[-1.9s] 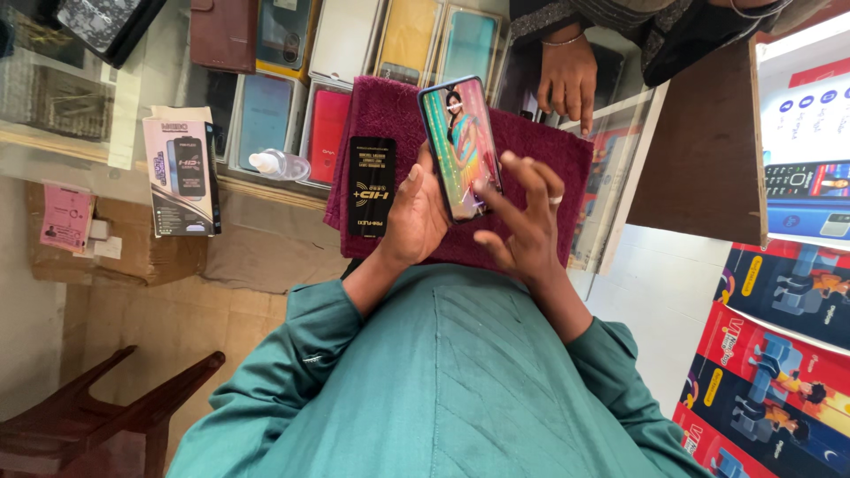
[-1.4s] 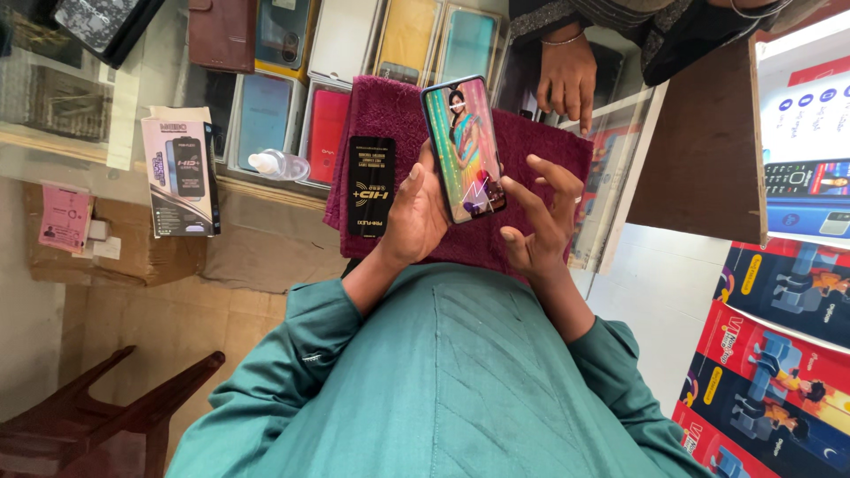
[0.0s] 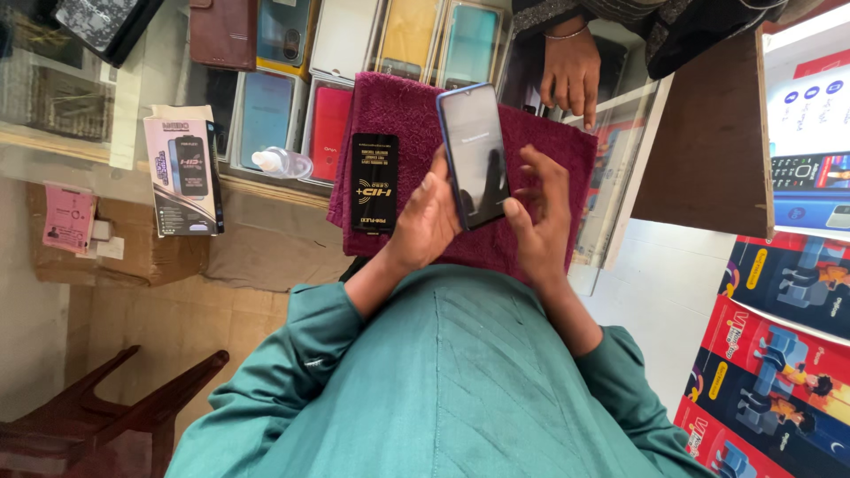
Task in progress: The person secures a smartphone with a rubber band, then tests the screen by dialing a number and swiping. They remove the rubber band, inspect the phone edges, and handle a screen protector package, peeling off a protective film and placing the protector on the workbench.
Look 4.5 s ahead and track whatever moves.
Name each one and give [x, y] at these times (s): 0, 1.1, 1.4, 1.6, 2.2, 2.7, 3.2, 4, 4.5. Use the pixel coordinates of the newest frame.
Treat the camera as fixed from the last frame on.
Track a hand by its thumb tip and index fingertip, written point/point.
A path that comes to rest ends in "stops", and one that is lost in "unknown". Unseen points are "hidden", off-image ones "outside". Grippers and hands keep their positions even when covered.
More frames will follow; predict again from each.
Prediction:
blue smartphone: [474, 155] [529, 220] [553, 260] [556, 306] [489, 364] [488, 238] [541, 206] [587, 186] [592, 186]
left hand: [429, 173]/[465, 131] [505, 279]/[513, 179] [523, 321]/[553, 217] [513, 360]/[558, 270] [449, 412]/[493, 341] [443, 294]/[483, 211] [520, 261]/[530, 181] [571, 235]/[579, 154] [594, 231]/[595, 151]
right hand: [497, 204]/[525, 155] [534, 276]/[545, 204] [537, 316]/[565, 242] [532, 356]/[570, 282] [474, 400]/[511, 335] [468, 275]/[504, 231] [541, 238]/[555, 190] [587, 209]/[586, 166] [589, 209]/[585, 182]

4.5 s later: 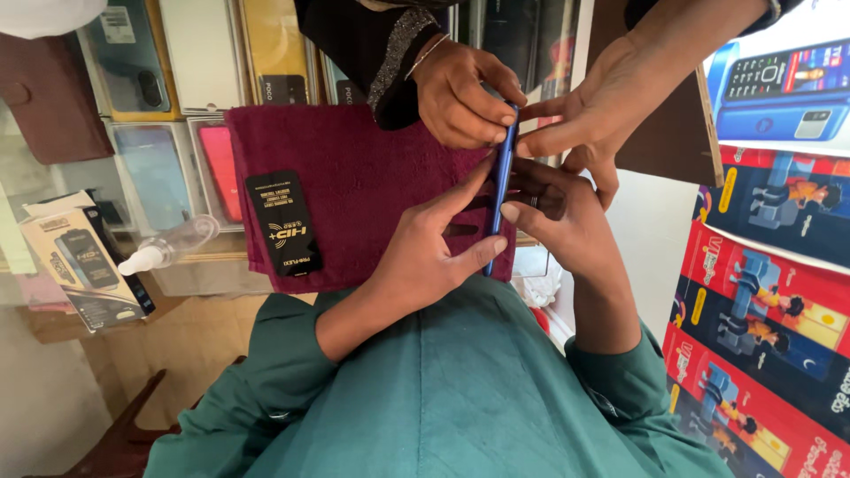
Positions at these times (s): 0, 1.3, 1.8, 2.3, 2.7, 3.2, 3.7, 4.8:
blue smartphone: [502, 186] [475, 189] [459, 230] [471, 220] [474, 222] [478, 223] [481, 226] [455, 236]
left hand: [505, 246]/[491, 154] [470, 201]/[467, 165] [462, 234]/[452, 193] [466, 251]/[456, 199] [469, 254]/[459, 198] [475, 258]/[465, 200] [479, 262]/[469, 203] [449, 233]/[453, 188]
right hand: [506, 209]/[504, 169] [484, 216]/[489, 182] [491, 200]/[486, 154] [502, 196]/[471, 168] [501, 195]/[475, 167] [514, 204]/[481, 170] [520, 207]/[493, 162] [498, 197]/[488, 163]

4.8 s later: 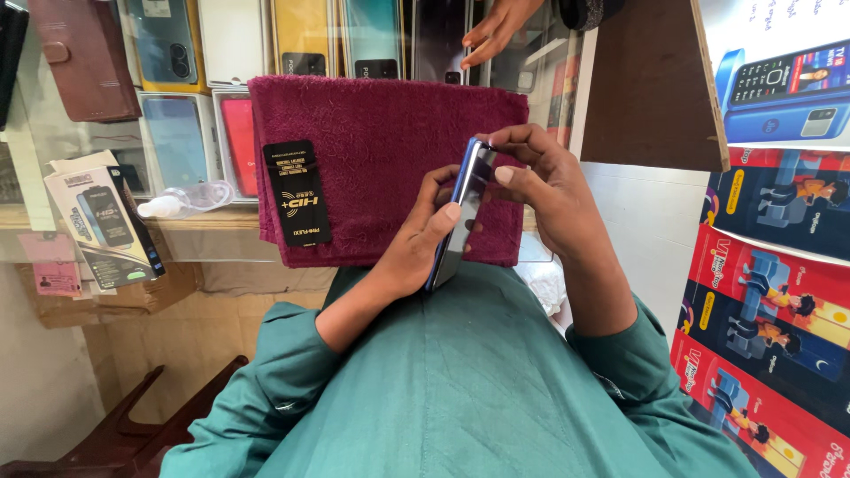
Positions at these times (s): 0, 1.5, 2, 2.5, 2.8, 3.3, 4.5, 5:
blue smartphone: [461, 212] [435, 208] [391, 213] [390, 221] [401, 253] [423, 346] [409, 201] [415, 402]
left hand: [455, 207]/[461, 170] [453, 207]/[456, 159] [393, 186]/[437, 158] [405, 204]/[449, 192] [420, 240]/[456, 210] [409, 266]/[468, 269] [343, 163]/[374, 120] [423, 321]/[437, 328]
right hand: [504, 172]/[495, 142] [505, 181]/[495, 134] [483, 179]/[479, 139] [494, 193]/[484, 173] [507, 222]/[500, 200] [481, 303]/[491, 252] [418, 213]/[474, 181] [404, 385]/[463, 369]

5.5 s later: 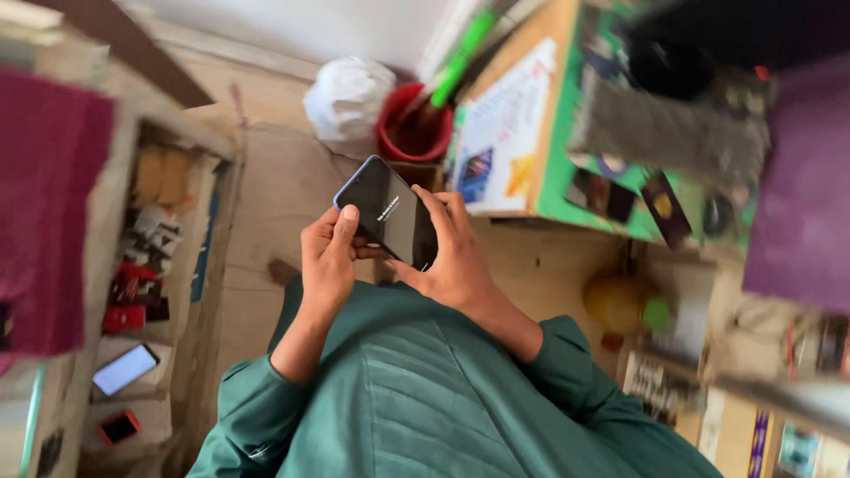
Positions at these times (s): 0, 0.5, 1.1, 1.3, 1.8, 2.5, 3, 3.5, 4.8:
blue smartphone: [389, 212] [501, 229] [674, 221] [657, 206] [639, 194] [656, 201] stops
screen protector retail box: outside outside outside outside outside outside outside outside [221, 418]
left hand: [348, 210]/[374, 211] [466, 219]/[480, 220] [576, 264]/[583, 248] [602, 279]/[605, 263] [622, 300]/[617, 281] [459, 290]/[448, 270] [299, 333]/[294, 314] [109, 374]/[97, 368] [256, 430]/[101, 400]
right hand: [394, 267]/[419, 187] [492, 269]/[534, 214] [662, 256]/[698, 220] [656, 238]/[682, 198] [635, 219]/[663, 181] [425, 261]/[412, 230] [226, 299]/[194, 272] [8, 345]/outside [220, 348]/[210, 315]

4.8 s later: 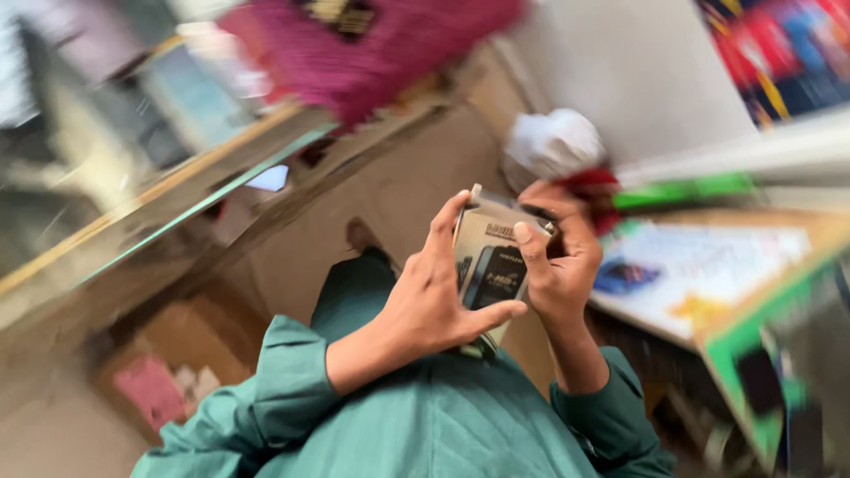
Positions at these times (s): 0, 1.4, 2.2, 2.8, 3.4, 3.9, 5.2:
screen protector retail box: [497, 272] outside outside outside outside outside outside
left hand: [514, 304]/[455, 186] outside outside outside outside outside outside
right hand: [521, 227]/[534, 200] outside outside outside outside outside outside

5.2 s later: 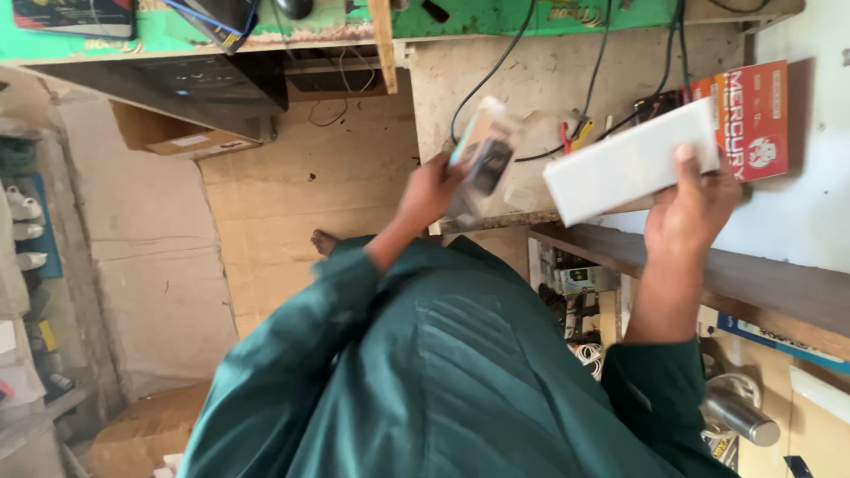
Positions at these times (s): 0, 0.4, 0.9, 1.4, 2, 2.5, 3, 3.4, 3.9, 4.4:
screen protector retail box: [481, 162] [505, 118] [458, 140] stops
white protective sleeve: [632, 162] [486, 230] [271, 212] [227, 134] outside outside outside outside hidden hidden
black HD+ screen protector with gold print: hidden hidden [213, 159] [74, 116] [86, 14] [103, 25] [101, 29] [98, 26] [97, 27] [90, 20]
left hand: [468, 162]/[455, 166] [493, 138]/[485, 134] [180, 168]/[198, 177] outside/[19, 122] [37, 19]/[32, 7] [44, 19]/[43, 16] [37, 23]/[30, 17] [30, 18]/[21, 11] [30, 17]/[26, 15] [13, 15]/[9, 2]
right hand: [683, 150]/[697, 132] [496, 221]/[493, 199] [261, 221]/[265, 208] [233, 126]/[250, 122] [126, 8]/outside [143, 57]/[147, 35] [149, 64]/[155, 39] [148, 64]/[156, 40] [149, 61]/[161, 41] [148, 59]/[165, 40]

